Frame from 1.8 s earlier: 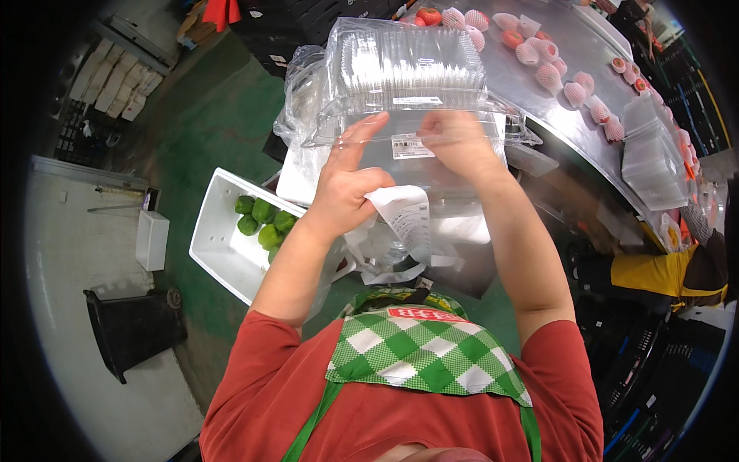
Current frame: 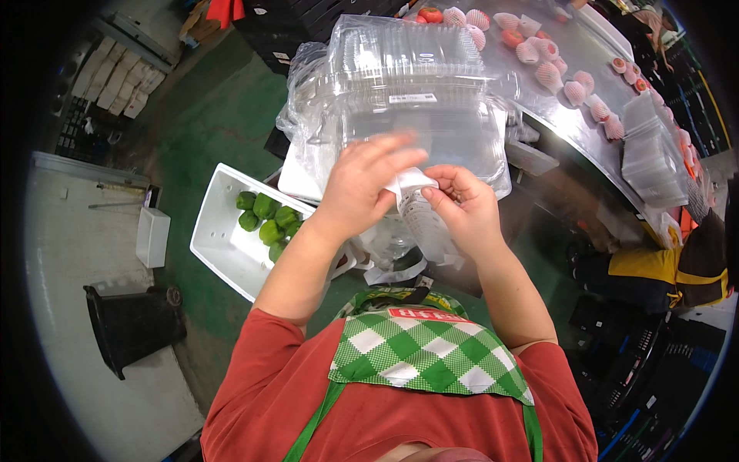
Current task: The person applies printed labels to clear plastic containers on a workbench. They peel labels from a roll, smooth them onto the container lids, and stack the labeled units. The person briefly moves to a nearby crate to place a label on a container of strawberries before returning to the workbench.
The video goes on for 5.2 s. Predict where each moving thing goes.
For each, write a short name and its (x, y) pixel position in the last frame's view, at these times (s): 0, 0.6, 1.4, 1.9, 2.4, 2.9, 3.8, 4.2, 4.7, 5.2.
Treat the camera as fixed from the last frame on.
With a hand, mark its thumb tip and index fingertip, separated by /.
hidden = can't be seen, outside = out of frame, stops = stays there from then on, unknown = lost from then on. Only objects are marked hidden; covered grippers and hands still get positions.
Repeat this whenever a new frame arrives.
strip of printed labels: (420, 208) (410, 209) (390, 208) (390, 234) (407, 230) (415, 199) (427, 189) (411, 212) (394, 215) (408, 243)
white printed label: hidden (453, 146) (411, 138) (415, 119) (414, 114) (412, 106) (412, 97) (413, 100) (412, 112) hidden
white printed label: hidden hidden hidden hidden hidden hidden hidden (415, 139) (413, 139) (411, 115)
left hand: (393, 185)/(409, 172) (375, 177)/(366, 178) (363, 182)/(364, 182) (371, 226)/(363, 221) (396, 220)/(390, 219) (398, 169)/(382, 173) (393, 184)/(383, 177) (383, 187)/(379, 182) (376, 197)/(373, 192) (391, 231)/(384, 228)
right hand: (424, 192)/(425, 175) (466, 146)/(465, 142) (426, 148)/(435, 122) (442, 161)/(461, 147) (446, 149)/(464, 140) (438, 188)/(447, 175) (442, 155)/(442, 149) (424, 128)/(427, 124) (439, 175)/(451, 153) (453, 155)/(471, 141)

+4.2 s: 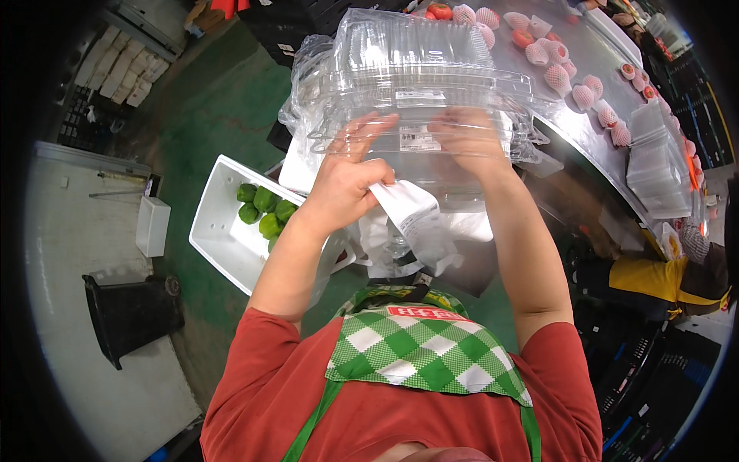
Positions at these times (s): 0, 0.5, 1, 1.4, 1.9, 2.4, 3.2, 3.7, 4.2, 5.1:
strip of printed labels: (413, 214) (396, 216) (410, 246) (423, 209) (411, 212) (407, 213) (423, 210) (411, 219) (402, 233) (414, 225)
stack of clear plastic clamshell containers: (425, 115) (422, 127) (431, 127) (426, 126) (428, 119) (426, 119) (422, 97) (425, 110) (430, 126) (434, 122)
white printed label: (420, 139) (419, 139) (418, 114) (417, 111) (421, 107) (421, 107) (418, 88) hidden hidden hidden
left hand: (386, 188)/(382, 182) (378, 197)/(375, 192) (392, 233)/(386, 230) (399, 197)/(377, 196) (407, 194)/(404, 186) (411, 195)/(401, 191) (392, 187)/(391, 183) (392, 198)/(392, 196) (386, 227)/(383, 221) (393, 218)/(392, 214)
right hand: (430, 128)/(433, 123) (444, 177)/(457, 155) (459, 157)/(478, 144) (460, 196)/(470, 186) (417, 204)/(418, 179) (412, 203)/(414, 188) (441, 133)/(442, 129) (429, 132)/(436, 117) (454, 176)/(472, 159) (462, 150)/(477, 143)

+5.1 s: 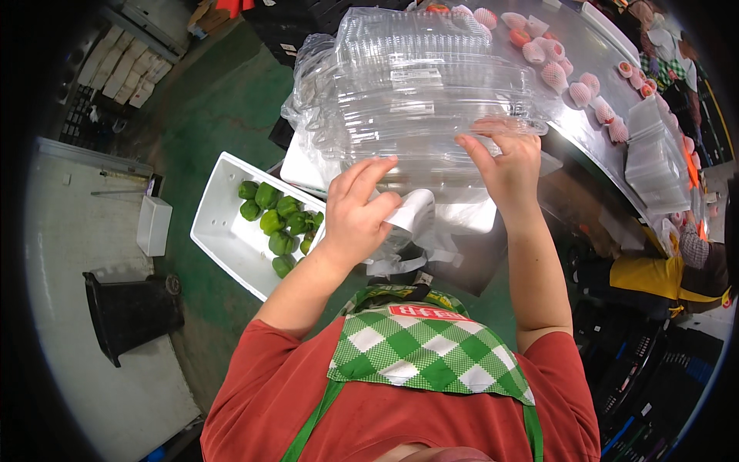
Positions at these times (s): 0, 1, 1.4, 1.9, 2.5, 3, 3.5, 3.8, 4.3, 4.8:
strip of printed labels: (413, 214) (418, 187) (416, 205) (409, 195) (408, 198) (407, 201) (414, 239) (416, 227) (431, 203) (426, 192)
stack of clear plastic clamshell containers: (432, 113) (424, 102) (424, 103) (424, 101) (425, 99) (425, 101) (426, 115) (430, 113) (427, 115) (424, 97)
left hand: (393, 207)/(391, 202) (397, 168)/(392, 162) (407, 177)/(398, 171) (406, 179)/(399, 171) (391, 178)/(389, 171) (394, 181)/(392, 173) (401, 224)/(393, 221) (401, 218)/(399, 214) (415, 197)/(407, 192) (403, 170)/(387, 166)
right hand: (459, 139)/(474, 133) (425, 184)/(429, 156) (420, 195)/(418, 165) (427, 183)/(426, 173) (429, 123)/(430, 114) (449, 135)/(456, 116) (456, 152)/(475, 133) (456, 149)/(475, 134) (460, 147)/(478, 133) (495, 146)/(508, 141)

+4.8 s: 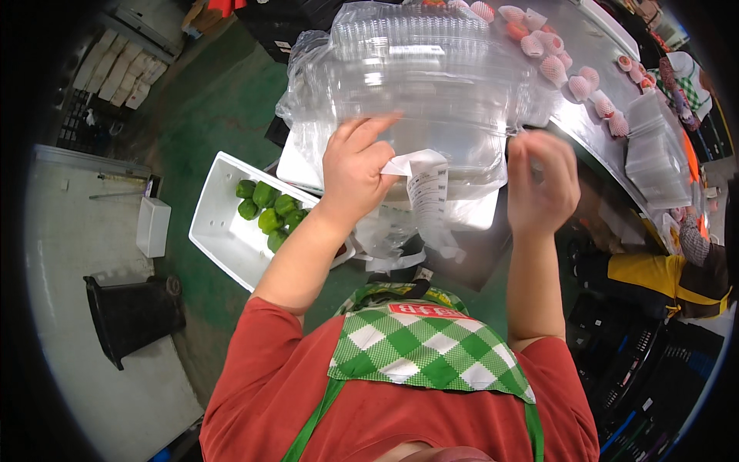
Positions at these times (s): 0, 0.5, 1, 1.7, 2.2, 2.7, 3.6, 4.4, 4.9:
strip of printed labels: (426, 191) (428, 204) (431, 205) (404, 199) (404, 205) (408, 198) (411, 208) (403, 200) (402, 198)
stack of clear plastic clamshell containers: (423, 92) (419, 94) (420, 94) (421, 97) (422, 100) (428, 97) (420, 107) stops
left hand: (401, 168)/(385, 164) (400, 177)/(413, 165) (383, 179)/(379, 176) (378, 175)/(386, 172) (376, 185)/(382, 181) (396, 183)/(383, 183) (396, 178)/(387, 175) (401, 176)/(400, 166) (394, 175)/(390, 169)
right hand: (497, 142)/(511, 138) (424, 189)/(425, 163) (461, 145)/(460, 135) (422, 116)/(425, 104) (451, 165)/(467, 144) (457, 141)/(471, 133) (420, 194)/(420, 164) (417, 180)/(416, 170) (413, 185)/(411, 173)

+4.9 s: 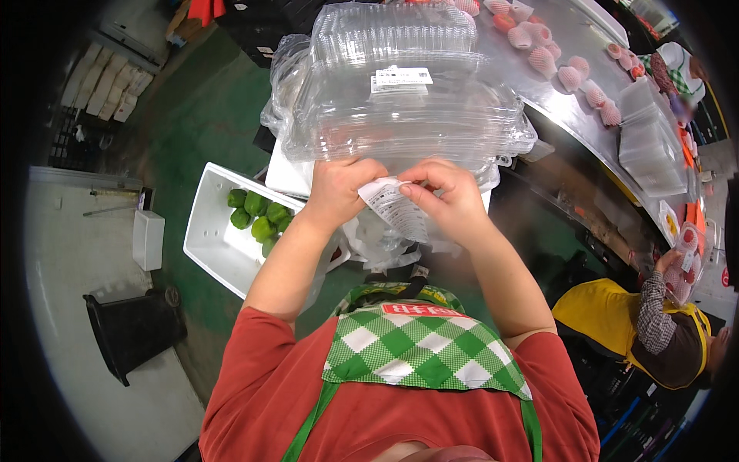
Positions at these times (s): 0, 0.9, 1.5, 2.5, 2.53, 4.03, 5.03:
strip of printed labels: (393, 206) (401, 205) (396, 207) (400, 227) (400, 227) (400, 214) (395, 204)
left hand: (383, 181)/(379, 176) (377, 184)/(380, 177) (375, 189)/(377, 182) (387, 219)/(377, 219) (387, 218)/(377, 218) (377, 199)/(366, 187) (375, 197)/(369, 186)
right hand: (403, 191)/(400, 179) (412, 118)/(416, 103) (451, 177)/(465, 153) (451, 148)/(469, 134) (451, 148)/(469, 135) (454, 168)/(450, 169) (428, 126)/(443, 104)

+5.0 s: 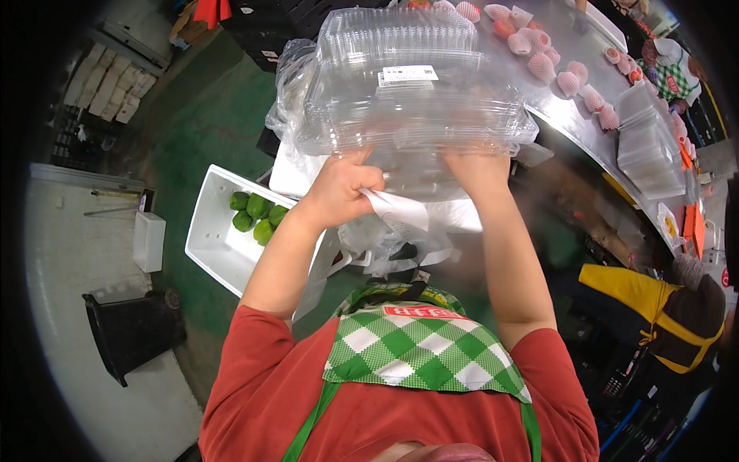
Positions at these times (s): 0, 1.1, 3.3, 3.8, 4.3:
strip of printed labels: (398, 210) (418, 212) (436, 247) (515, 260) (542, 335)
stack of clear plastic clamshell containers: (413, 109) (416, 121) (675, 143) (664, 193) (664, 193)
left hand: (378, 202)/(372, 192) (391, 200)/(385, 199) (433, 243)/(440, 238) (508, 234)/(510, 232) (555, 322)/(567, 330)
right hand: (432, 132)/(447, 110) (446, 175)/(457, 143) (655, 146)/(653, 144) (497, 285)/(499, 269) (536, 335)/(537, 327)

